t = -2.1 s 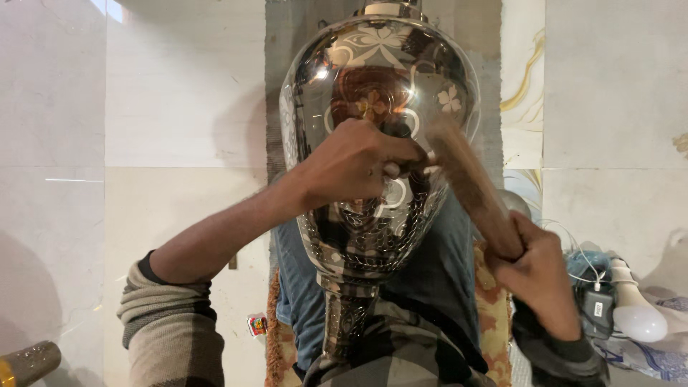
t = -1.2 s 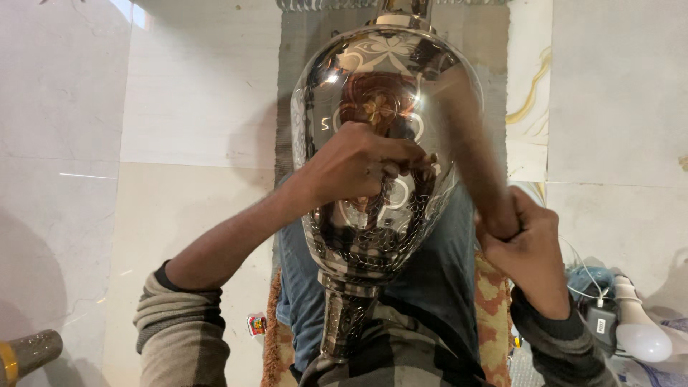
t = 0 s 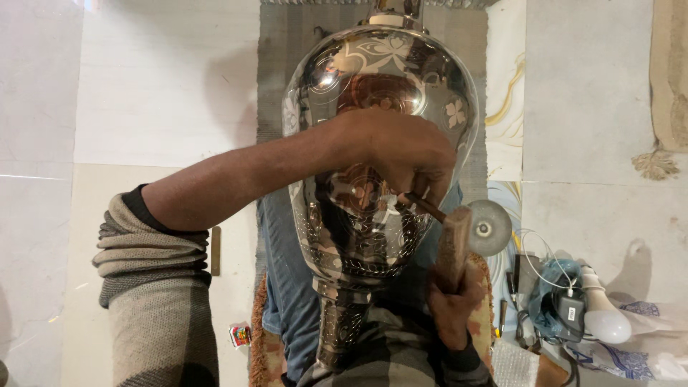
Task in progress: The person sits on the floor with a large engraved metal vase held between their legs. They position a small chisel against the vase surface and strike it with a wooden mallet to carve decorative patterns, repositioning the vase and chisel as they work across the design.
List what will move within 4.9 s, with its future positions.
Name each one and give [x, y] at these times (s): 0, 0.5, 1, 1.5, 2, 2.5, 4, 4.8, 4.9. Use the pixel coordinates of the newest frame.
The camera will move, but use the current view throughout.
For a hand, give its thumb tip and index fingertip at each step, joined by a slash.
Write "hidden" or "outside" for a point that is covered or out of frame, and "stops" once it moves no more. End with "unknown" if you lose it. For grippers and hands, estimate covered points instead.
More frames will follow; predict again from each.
wooden mallet stick: [451, 254] [493, 250] [518, 128] [401, 113] [498, 125] [527, 143] [491, 225] [536, 246] [475, 220]
small metal chisel: [427, 207] [428, 192] [417, 150] [379, 149] [379, 128] [416, 141] [436, 177] [430, 187] [431, 183]
left hand: [403, 203]/[419, 210] [398, 178]/[432, 189] [385, 166]/[416, 147] [378, 165]/[380, 134] [375, 153]/[390, 124] [378, 159]/[420, 132] [405, 166]/[448, 177] [402, 172]/[434, 187] [403, 170]/[438, 181]
right hand: [435, 271]/[449, 269] [442, 271]/[451, 269] [499, 211]/[505, 193] [486, 153]/[489, 123] [447, 206]/[458, 196] [469, 223]/[482, 203] [430, 269]/[445, 261] [448, 254]/[458, 255] [454, 252]/[463, 251]

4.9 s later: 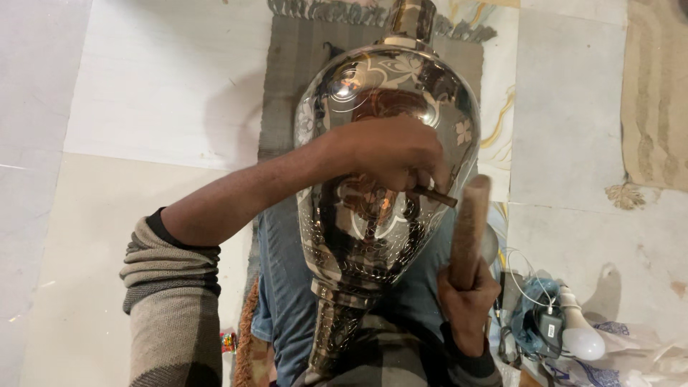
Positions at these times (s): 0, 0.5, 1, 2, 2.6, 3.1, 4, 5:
wooden mallet stick: [468, 236] [537, 144] [402, 106] [520, 201] [463, 232] [470, 225] [506, 125] [379, 58]
small metal chisel: [435, 196] [431, 159] [385, 147] [426, 175] [434, 177] [430, 181] [419, 148] [370, 139]
left hand: [410, 182]/[442, 195] [398, 168]/[433, 157] [378, 162]/[384, 135] [398, 173]/[432, 171] [406, 171]/[447, 175] [403, 175]/[444, 179] [391, 163]/[418, 145] [360, 158]/[368, 127]
right hand: [446, 266]/[455, 265] [486, 226]/[490, 207] [484, 153]/[492, 125] [469, 249]/[479, 241] [423, 279]/[433, 268] [447, 259]/[458, 256] [487, 211]/[491, 191] [460, 141]/[459, 115]

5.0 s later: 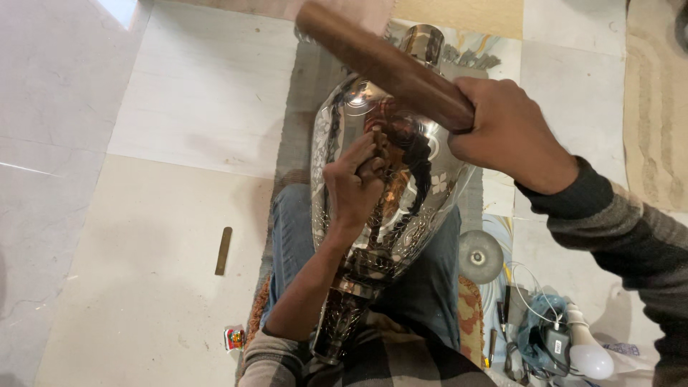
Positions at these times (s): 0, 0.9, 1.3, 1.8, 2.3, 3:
wooden mallet stick: [389, 68] [471, 200] [492, 164] [463, 141] [473, 63] [334, 113]
small metal chisel: [380, 142] [423, 157] [423, 158] [400, 149] [378, 136] [361, 148]
left hand: [370, 159]/[378, 131] [396, 159]/[428, 152] [394, 158]/[424, 157] [385, 159]/[416, 147] [375, 161]/[390, 125] [367, 169]/[357, 135]
right hand: [457, 140]/[457, 118] [450, 251]/[458, 232] [473, 221]/[483, 210] [468, 199]/[476, 180] [454, 140]/[463, 121] [416, 136]/[413, 113]

